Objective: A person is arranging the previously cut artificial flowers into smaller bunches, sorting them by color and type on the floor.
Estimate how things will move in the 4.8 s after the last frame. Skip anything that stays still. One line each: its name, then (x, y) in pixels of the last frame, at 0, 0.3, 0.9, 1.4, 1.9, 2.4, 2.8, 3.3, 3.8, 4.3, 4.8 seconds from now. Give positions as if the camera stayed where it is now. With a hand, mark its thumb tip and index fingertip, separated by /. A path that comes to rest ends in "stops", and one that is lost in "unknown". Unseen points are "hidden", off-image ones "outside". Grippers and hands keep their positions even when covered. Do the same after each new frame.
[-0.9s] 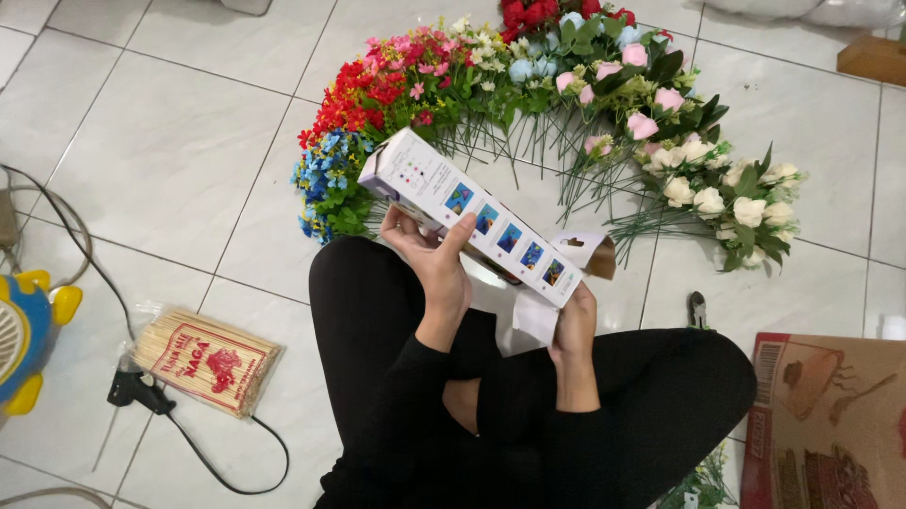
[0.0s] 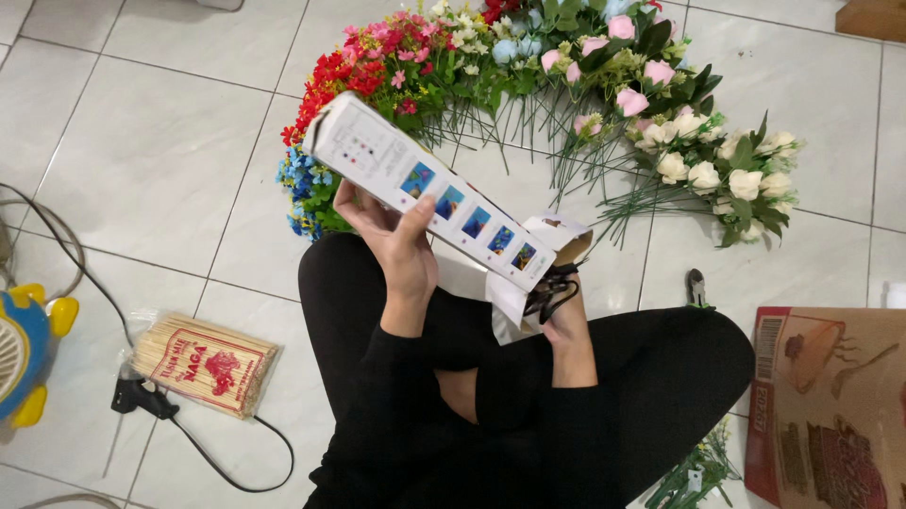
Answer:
white heat gun box: (432, 194) (426, 201) (137, 266) (323, 266) (381, 263) (474, 285) (479, 282) (445, 261) (397, 230) (3, 455) outside
black heat gun with red tip: (545, 290) (547, 269) (521, 219) (493, 261) (482, 264) (471, 267) stops
left hand: (429, 206)/(353, 189) (358, 181)/(328, 185) (48, 308)/(74, 267) (238, 248)/(272, 214) (311, 225)/(351, 206) (428, 241)/(461, 248) (441, 247)/(470, 249) (356, 223)/(372, 184) (400, 265)/(286, 214) outside outside
right hand: (519, 272)/(533, 260) (558, 268)/(585, 281) (585, 268)/(608, 282) (547, 277)/(552, 275) (541, 284)/(573, 258) (578, 344)/(560, 305) (603, 279)/(589, 267) (612, 267)/(583, 261) (503, 282)/(470, 271) (535, 281)/(519, 262) (544, 275)/(531, 263)

